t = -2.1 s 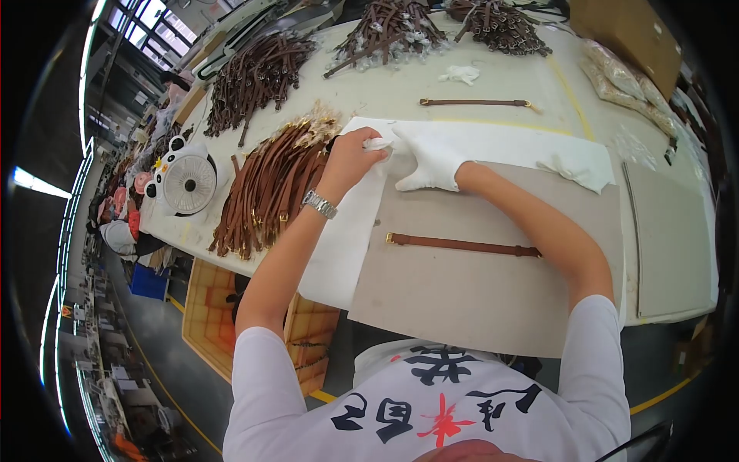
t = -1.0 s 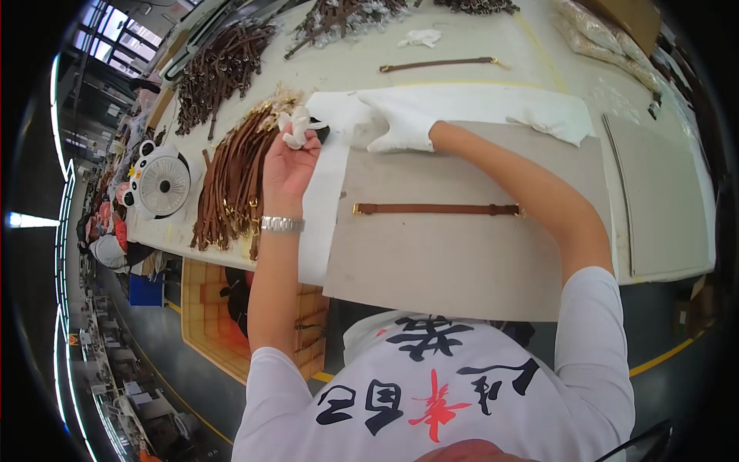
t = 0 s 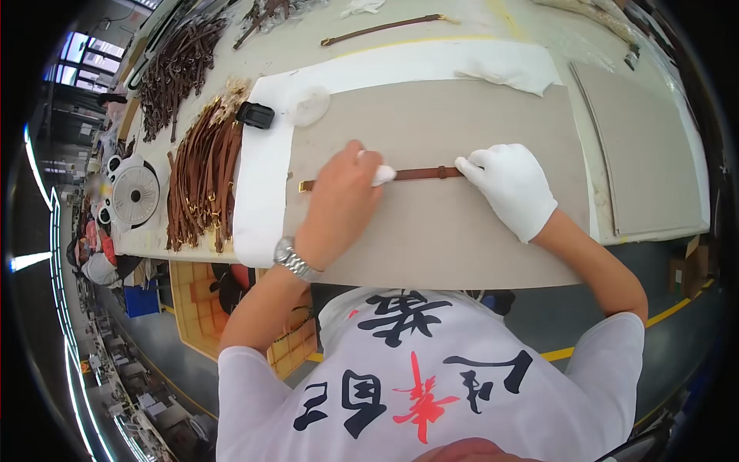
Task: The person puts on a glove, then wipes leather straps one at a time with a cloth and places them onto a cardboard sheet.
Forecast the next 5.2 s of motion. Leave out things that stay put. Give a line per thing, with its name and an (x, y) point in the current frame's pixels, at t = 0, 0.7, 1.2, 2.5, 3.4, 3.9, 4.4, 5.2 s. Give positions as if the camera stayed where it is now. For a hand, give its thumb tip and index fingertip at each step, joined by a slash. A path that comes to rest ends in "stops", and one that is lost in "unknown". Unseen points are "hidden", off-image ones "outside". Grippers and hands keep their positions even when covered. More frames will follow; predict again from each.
white wiping cloth: (382, 174) (320, 187) (316, 182) (321, 182) (308, 195) (303, 186) (300, 179) (437, 184)
brown leather strap with gold buckle: (404, 174) (386, 178) (384, 178) (385, 180) (388, 180) (351, 180) (384, 175) (357, 179)
left hand: (375, 180)/(379, 167) (320, 190)/(318, 181) (318, 188)/(320, 176) (314, 187)/(322, 172) (316, 167)/(320, 174) (428, 184)/(424, 170) (301, 179)/(298, 172) (416, 185)/(417, 181)
right hand: (482, 178)/(467, 162) (481, 185)/(461, 161) (481, 189)/(459, 164) (478, 186)/(453, 163) (474, 184)/(461, 166) (461, 179)/(456, 169) (464, 180)/(459, 171) (467, 182)/(471, 182)

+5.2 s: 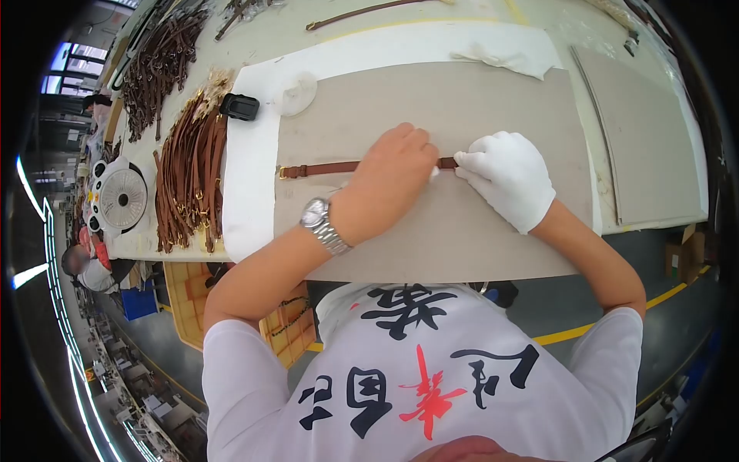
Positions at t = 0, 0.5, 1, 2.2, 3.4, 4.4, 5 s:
white wiping cloth: (434, 172) (422, 162) (426, 161) (405, 158) (309, 170) hidden (247, 160)
brown leather strap with gold buckle: (349, 167) (328, 169) (338, 168) (419, 165) (370, 170) (375, 165) (338, 140)
grey cardboard sheet: (439, 191) (439, 191) (439, 191) (439, 191) (439, 191) (422, 191) (425, 187)
left hand: (412, 174)/(414, 169) (407, 160)/(411, 156) (415, 160)/(420, 153) (389, 158)/(395, 150) (302, 173)/(305, 162) (289, 177)/(297, 161) (249, 167)/(254, 148)
right hand: (466, 170)/(471, 169) (466, 170)/(468, 166) (466, 172)/(473, 171) (462, 169)/(477, 170) (459, 169)/(473, 171) (459, 273)/(451, 213) (460, 269)/(439, 239)

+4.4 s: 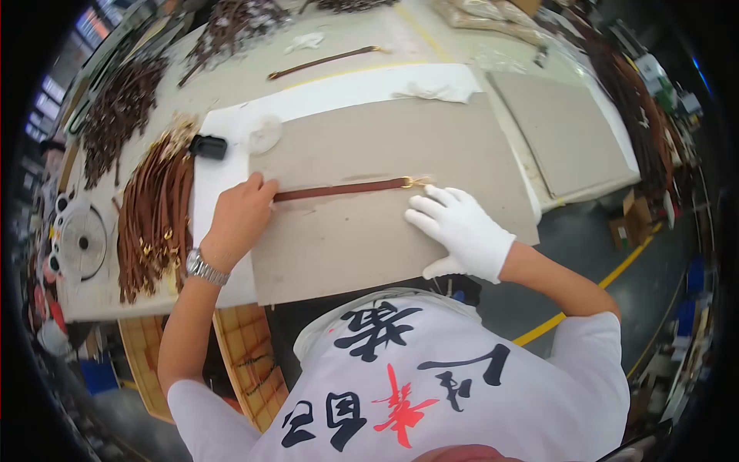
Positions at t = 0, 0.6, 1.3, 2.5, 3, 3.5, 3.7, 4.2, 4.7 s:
white wiping cloth: hidden (228, 185) (237, 222) (244, 227) (242, 205) (247, 204) (365, 174) hidden hidden
brown leather strap with gold buckle: (341, 189) (311, 166) (296, 175) (306, 183) (324, 184) (325, 193) (292, 203) (317, 199) (293, 206)
grey cardboard sheet: (387, 202) (387, 197) (516, 129) (552, 125) stops
left hand: (263, 207)/(271, 191) (231, 192)/(235, 175) (239, 222)/(242, 206) (243, 232)/(248, 217) (253, 206)/(263, 202) (257, 203)/(247, 187) (363, 181)/(364, 163) (390, 188)/(392, 182) (330, 207)/(336, 194)
right hand: (432, 266)/(415, 213) (433, 260)/(410, 234) (622, 126)/(600, 108) (378, 150)/(367, 144) (408, 155)/(411, 166) (414, 188)/(397, 176) (412, 188)/(402, 177) (416, 188)/(411, 182) (415, 187)/(402, 178)

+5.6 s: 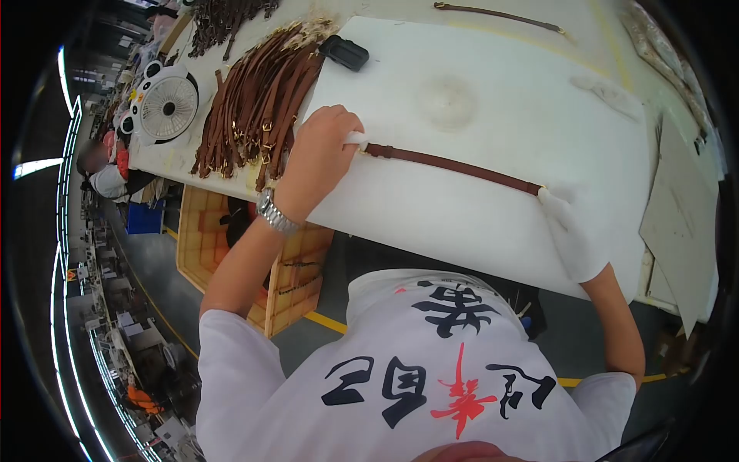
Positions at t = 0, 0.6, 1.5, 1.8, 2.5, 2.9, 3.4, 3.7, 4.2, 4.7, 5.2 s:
white wiping cloth: (356, 139) (357, 141) (453, 161) (518, 185) (456, 156) (450, 161) (469, 165) (506, 189) (506, 190) (543, 215) (517, 195)
brown leather strap with gold buckle: (453, 165) (455, 167) (469, 170) (444, 166) (470, 168) (491, 180) (483, 175) (443, 158) (443, 157) (475, 172) (454, 162)
left hand: (349, 141)/(354, 133) (351, 143)/(355, 133) (447, 162)/(459, 156) (504, 182)/(515, 178) (464, 161)/(466, 156) (459, 161)/(460, 153) (466, 163)/(478, 160) (493, 187)/(506, 182) (490, 189)/(504, 185) (525, 210)/(540, 208) (503, 192)/(515, 189)
right hand: (554, 203)/(547, 186) (553, 202)/(546, 189) (550, 204)/(547, 197) (552, 209)/(546, 201) (539, 200)/(539, 185) (552, 205)/(551, 195) (552, 220)/(556, 210) (552, 218)/(556, 215) stops

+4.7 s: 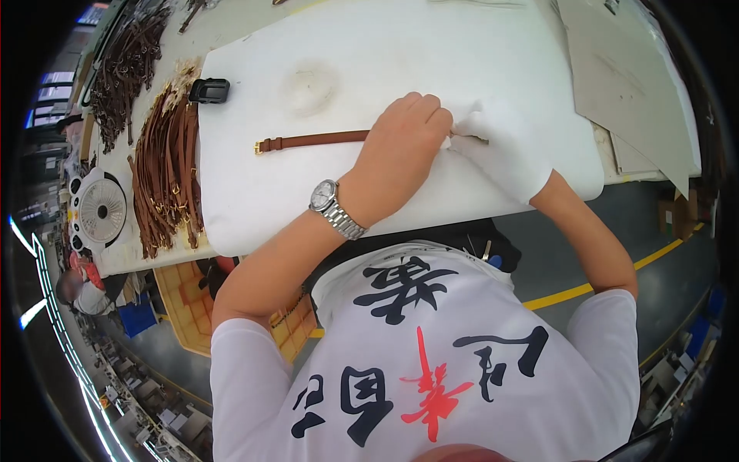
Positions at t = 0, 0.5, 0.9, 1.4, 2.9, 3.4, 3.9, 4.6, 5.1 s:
white wiping cloth: (446, 142) (408, 137) (364, 131) (404, 134) (255, 164) (261, 164) (310, 156) (279, 160) (242, 150)
brown leather strap with gold buckle: (352, 136) (325, 139) (377, 134) (321, 139) (283, 157) (337, 145) (350, 143) (337, 145) (331, 147)
left hand: (425, 146)/(437, 138) (393, 141)/(401, 131) (348, 132)/(356, 123) (388, 126)/(395, 118) (263, 159)/(260, 152) (266, 165)/(263, 154) (309, 157)/(316, 147) (278, 160)/(286, 150) (249, 154)/(247, 140)
right hand: (458, 140)/(462, 139) (458, 144)/(463, 136) (458, 142)/(461, 136) (462, 142)/(462, 133) (283, 161)/(285, 151) (410, 137)/(402, 123) (420, 140)/(414, 127) stops

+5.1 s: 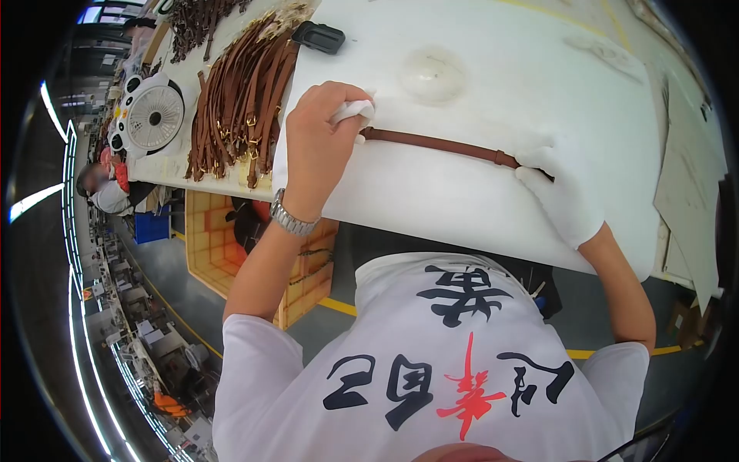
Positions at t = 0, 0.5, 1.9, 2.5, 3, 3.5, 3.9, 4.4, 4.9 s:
white wiping cloth: (356, 111) (390, 127) hidden hidden hidden hidden (350, 112) (360, 112) (336, 107)
brown leather strap with gold buckle: (445, 144) (449, 146) (422, 142) (408, 134) (445, 143) (447, 143) (434, 143) (434, 145) (447, 152)
left hand: (362, 117)/(366, 102) (377, 126)/(384, 121) (491, 157)/(504, 151) (477, 144)/(480, 141) (394, 136)/(392, 132) (388, 132)/(385, 122) (347, 122)/(348, 109) (357, 119)/(359, 104) (345, 105)/(343, 96)
right hand: (526, 172)/(527, 161) (528, 171)/(529, 160) (523, 176)/(529, 170) (525, 169)/(524, 157) (533, 168)/(533, 159) (535, 172)/(535, 161) (536, 176)/(534, 163) (531, 172)/(530, 161) (542, 181)/(537, 165)

